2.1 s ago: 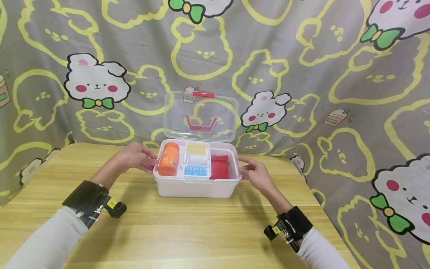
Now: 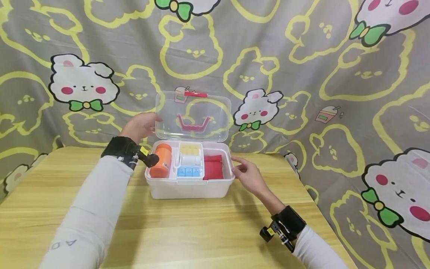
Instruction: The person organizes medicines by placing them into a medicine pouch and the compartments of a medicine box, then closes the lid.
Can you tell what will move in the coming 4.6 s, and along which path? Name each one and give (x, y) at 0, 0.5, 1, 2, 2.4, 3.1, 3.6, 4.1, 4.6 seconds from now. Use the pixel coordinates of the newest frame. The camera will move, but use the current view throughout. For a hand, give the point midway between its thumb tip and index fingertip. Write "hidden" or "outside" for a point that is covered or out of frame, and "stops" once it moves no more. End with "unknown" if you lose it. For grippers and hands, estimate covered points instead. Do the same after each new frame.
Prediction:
left hand: (157, 120) (153, 108) (150, 106) (148, 122) (148, 134) (150, 149) stops
right hand: (233, 164) (232, 163) (233, 164) (237, 126) (233, 139) (232, 156) (217, 163) (200, 169) (200, 168)

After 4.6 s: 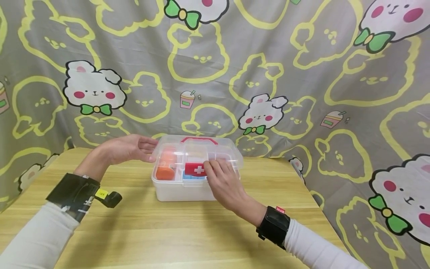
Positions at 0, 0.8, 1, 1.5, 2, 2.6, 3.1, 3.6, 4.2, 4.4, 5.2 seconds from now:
left hand: (156, 152) (157, 157) (158, 157) (159, 153) (161, 155) (162, 155) (162, 156) (161, 156) (162, 156) (162, 156) (181, 162)
right hand: (205, 172) (203, 185) (204, 188) (204, 191) (203, 191) (202, 191) (202, 191) (202, 192) (202, 189) (207, 183) (210, 179)

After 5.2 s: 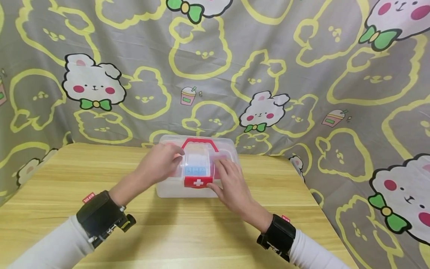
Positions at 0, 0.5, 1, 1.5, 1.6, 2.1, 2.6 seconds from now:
white medicine box with clear hinged lid: (197, 167) (197, 167) (197, 167) (197, 167) (197, 167) (197, 165) (198, 156)
left hand: (181, 159) (188, 174) (189, 175) (189, 175) (189, 175) (189, 172) (190, 163)
right hand: (211, 176) (210, 176) (210, 175) (210, 176) (210, 176) (210, 174) (210, 165)

